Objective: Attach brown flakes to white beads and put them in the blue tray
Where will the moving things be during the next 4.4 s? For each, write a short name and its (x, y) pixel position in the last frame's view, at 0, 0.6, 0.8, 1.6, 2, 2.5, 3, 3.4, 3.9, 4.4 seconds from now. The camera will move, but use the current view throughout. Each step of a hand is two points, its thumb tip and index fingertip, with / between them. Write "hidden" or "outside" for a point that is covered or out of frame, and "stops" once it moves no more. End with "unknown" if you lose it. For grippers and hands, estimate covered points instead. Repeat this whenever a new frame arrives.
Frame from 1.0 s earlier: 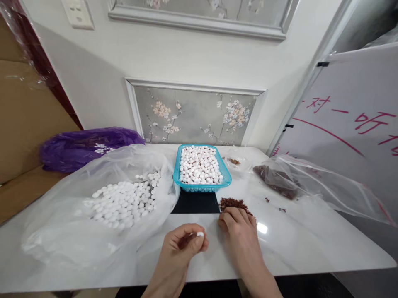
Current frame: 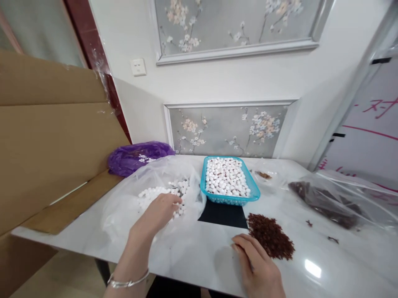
white bead: hidden hidden (184, 209) (225, 239) (226, 240) (228, 242) (228, 242) (224, 236) (227, 240) (227, 239)
left hand: (176, 205)/(184, 205) (170, 207)/(177, 205) (187, 213)/(186, 206) (224, 234)/(228, 242) (225, 236)/(229, 242) (227, 237)/(233, 242) (229, 237)/(234, 238) (223, 232)/(227, 234) (230, 240)/(232, 238) (232, 243)/(232, 235)
right hand: (240, 246)/(233, 240) (236, 247)/(232, 245) (239, 245)/(234, 249) (233, 243)/(232, 252) (232, 242)/(231, 254) (232, 242)/(233, 252) (230, 238)/(235, 244) (247, 241)/(244, 237) (276, 245)/(272, 240) (262, 246)/(259, 246)

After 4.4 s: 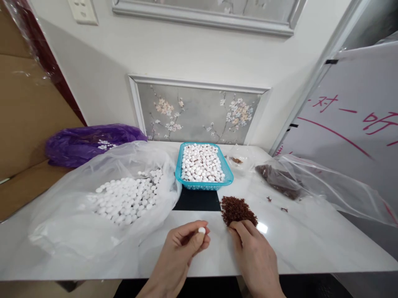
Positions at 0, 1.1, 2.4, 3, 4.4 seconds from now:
small brown flake: hidden (230, 232) (227, 231) (207, 235) (208, 238)
left hand: (206, 234)/(206, 225) (167, 189)/(178, 184) (204, 228)/(204, 222) (203, 228)/(203, 227) (206, 240)/(204, 235)
right hand: (232, 228)/(229, 228) (238, 228)/(235, 224) (230, 232)/(228, 229) (214, 236)/(211, 244) (219, 240)/(211, 249)

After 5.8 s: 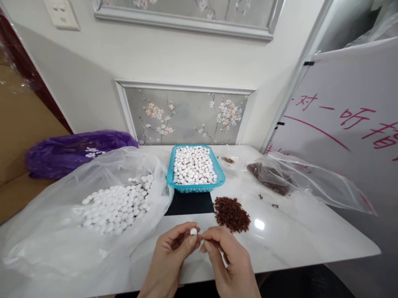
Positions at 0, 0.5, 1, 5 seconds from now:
white bead: (193, 232) (196, 236) (194, 242) hidden
left hand: (196, 236)/(196, 226) (202, 239)/(200, 234) (201, 241)/(202, 246) (159, 233)/(167, 234)
right hand: (210, 242)/(202, 248) (216, 242)/(210, 249) (214, 245)/(210, 252) (231, 220)/(228, 215)

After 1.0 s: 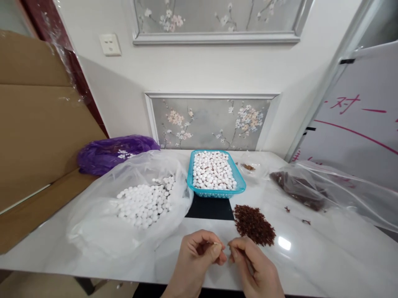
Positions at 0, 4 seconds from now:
left hand: (222, 243)/(223, 249) (186, 227)/(193, 230)
right hand: (235, 250)/(231, 256) (253, 228)/(250, 223)

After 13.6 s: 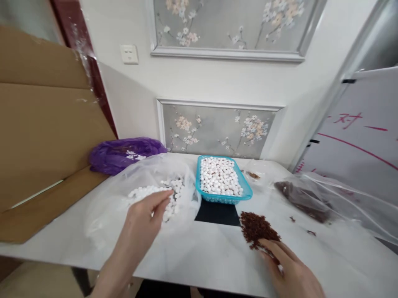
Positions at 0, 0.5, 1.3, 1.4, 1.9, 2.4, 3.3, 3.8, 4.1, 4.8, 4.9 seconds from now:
small brown flake: hidden hidden hidden hidden (232, 242) (223, 240) (223, 244) (220, 242) (219, 241) hidden hidden
left hand: (169, 200)/(175, 194) (154, 214)/(166, 212) (223, 235)/(226, 228) (227, 234)/(226, 227) (219, 236)/(221, 232) (216, 232)/(224, 240) (218, 236)/(221, 237) (221, 240)/(220, 239) (216, 232)/(219, 234) (221, 241)/(219, 235) (222, 242)/(220, 238)
right hand: (262, 251)/(259, 242) (262, 248)/(257, 245) (263, 239)/(259, 237) (263, 236)/(259, 235) (235, 242)/(231, 242) (226, 241)/(226, 249) (227, 245)/(226, 253) (225, 245)/(225, 254) (227, 239)/(227, 244) (226, 243)/(225, 254) (226, 242)/(225, 254)

